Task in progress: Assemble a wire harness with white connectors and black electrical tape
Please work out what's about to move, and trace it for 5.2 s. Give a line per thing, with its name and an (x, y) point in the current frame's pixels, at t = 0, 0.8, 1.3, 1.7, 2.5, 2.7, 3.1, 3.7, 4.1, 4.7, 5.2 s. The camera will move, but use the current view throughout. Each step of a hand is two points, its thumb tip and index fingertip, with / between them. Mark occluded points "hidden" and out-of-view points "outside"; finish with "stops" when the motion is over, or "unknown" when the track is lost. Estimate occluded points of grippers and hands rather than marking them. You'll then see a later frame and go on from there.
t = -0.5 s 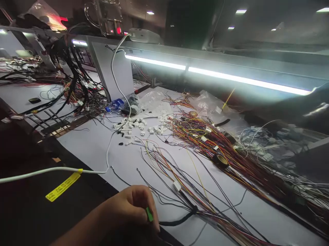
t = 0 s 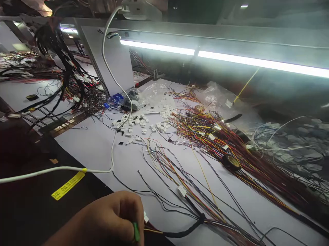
green plastic connector: (136, 232) (139, 238) (137, 230) (135, 179) (141, 173) (143, 174) (143, 177) (144, 177) stops
multicolored wire harness with white connectors: (203, 219) (190, 211) (186, 206) (188, 204) (197, 204) (197, 203) (199, 205) stops
left hand: (133, 236)/(139, 230) (135, 242)/(139, 242) (134, 235)/(137, 231) (135, 179)/(136, 176) (141, 170)/(141, 168) (142, 171)/(142, 169) (142, 178)/(140, 175) (143, 177)/(142, 176) stops

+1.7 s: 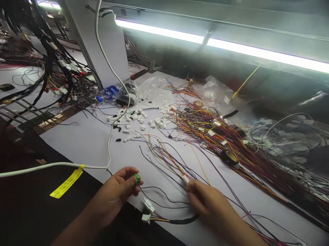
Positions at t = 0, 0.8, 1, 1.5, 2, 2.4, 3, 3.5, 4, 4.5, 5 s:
green plastic connector: (137, 179) (143, 172) (145, 173) (145, 176) (146, 176) (147, 177) (146, 177) (147, 178) (148, 179) (139, 174) (135, 175)
multicolored wire harness with white connectors: (193, 202) (203, 201) (204, 201) (205, 202) (206, 202) (205, 202) (206, 201) (206, 202) (206, 202) (206, 203) (198, 201)
left hand: (137, 179)/(137, 176) (143, 170)/(142, 167) (144, 170)/(143, 168) (144, 177)/(141, 174) (145, 176)/(144, 175) (145, 176)/(145, 175) (144, 176)/(144, 177) (145, 177)/(145, 177) (147, 179)/(147, 179) (141, 176)/(141, 174) (135, 174)/(134, 170)
right hand: (193, 195)/(188, 195) (152, 174)/(151, 176) (153, 175)/(152, 178) (156, 175)/(155, 181) (157, 176)/(155, 181) (157, 177)/(156, 183) (158, 180)/(156, 182) (157, 180)/(154, 183) (155, 181)/(153, 183) (150, 194)/(146, 178) (197, 197)/(191, 187)

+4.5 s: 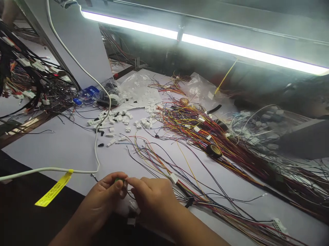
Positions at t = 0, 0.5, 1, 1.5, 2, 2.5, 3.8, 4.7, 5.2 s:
green plastic connector: (121, 181) (118, 182) (116, 187) (122, 191) (121, 192) (124, 192) (125, 192) (124, 189) (123, 188)
multicolored wire harness with white connectors: (190, 201) (183, 200) (191, 206) (191, 205) (189, 205) (187, 217) (193, 220) (192, 221) (190, 222)
left hand: (123, 183)/(125, 180) (116, 182)/(117, 176) (120, 190)/(123, 188) (123, 187)/(125, 187) (123, 192)/(126, 196) (127, 194)/(130, 196) (128, 194)/(131, 196) (125, 188)/(127, 186) (124, 185)/(126, 184)
right hand: (134, 200)/(130, 184) (183, 196)/(176, 187) (213, 186)/(205, 180) (208, 180)/(205, 175) (195, 196)/(192, 200) (188, 206)/(181, 195) (189, 181)/(188, 181) (193, 178)/(192, 183) (205, 166)/(201, 164)

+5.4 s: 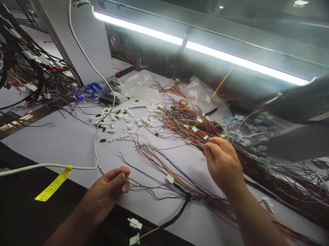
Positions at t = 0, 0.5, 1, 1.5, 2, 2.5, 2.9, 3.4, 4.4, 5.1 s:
green plastic connector: (126, 178) (126, 175) (126, 174) (129, 175) (132, 177) (131, 177) (131, 177) (132, 177) hidden (125, 166)
multicolored wire harness with white connectors: (189, 197) (187, 190) (186, 192) (187, 191) (188, 191) (188, 192) (187, 190) (187, 191) (190, 194) (199, 199)
left hand: (125, 175)/(128, 174) (124, 169)/(129, 170) (125, 169)/(131, 172) (127, 171)/(133, 174) (130, 175)/(134, 173) (131, 175)/(136, 173) (131, 173)/(137, 175) (131, 174)/(139, 173) (126, 184)/(131, 177) (135, 171)/(136, 169)
right hand: (205, 149)/(203, 147) (187, 144)/(186, 145) (134, 175)/(129, 177) (138, 176)/(136, 182) (139, 177)/(141, 184) (140, 177)/(139, 183) (140, 180)/(138, 184) (139, 180)/(136, 181) (129, 184)/(127, 179) (149, 176)/(148, 177)

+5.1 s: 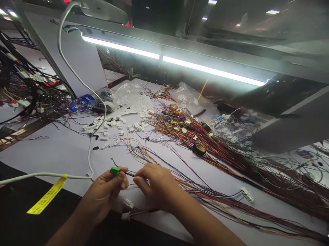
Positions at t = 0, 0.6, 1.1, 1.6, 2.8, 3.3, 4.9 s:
green plastic connector: (115, 170) (119, 168) (122, 168) (124, 180) (122, 165) (128, 152) hidden
multicolored wire harness with white connectors: (184, 195) (178, 193) (175, 197) (175, 198) (180, 199) (200, 193) hidden
black electrical tape roll: (199, 149) (168, 155) (141, 167) (130, 186) (160, 163) (168, 164) hidden
left hand: (125, 173)/(126, 172) (130, 169)/(129, 169) (133, 180)/(134, 166) (130, 179)/(133, 176) (131, 165)/(134, 163) (138, 153)/(142, 149) unknown
right hand: (138, 178)/(137, 179) (177, 162)/(173, 156) (148, 171)/(136, 170) (138, 168)/(132, 162) (155, 165)/(151, 162) (165, 164)/(164, 160) unknown

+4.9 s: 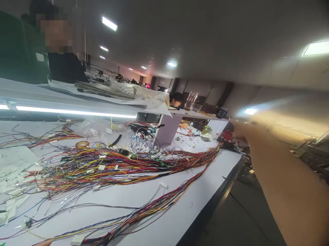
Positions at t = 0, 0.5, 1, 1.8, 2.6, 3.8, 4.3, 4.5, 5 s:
green plastic connector: hidden outside (49, 233) (86, 195) (112, 164) (67, 170) (76, 172) (80, 173) (89, 174)
multicolored wire harness with white connectors: hidden (135, 220) (134, 223) (144, 214) (146, 216) outside (95, 241) (118, 227) (153, 206)
black electrical tape roll: hidden outside outside (88, 243) outside hidden hidden hidden (119, 214)

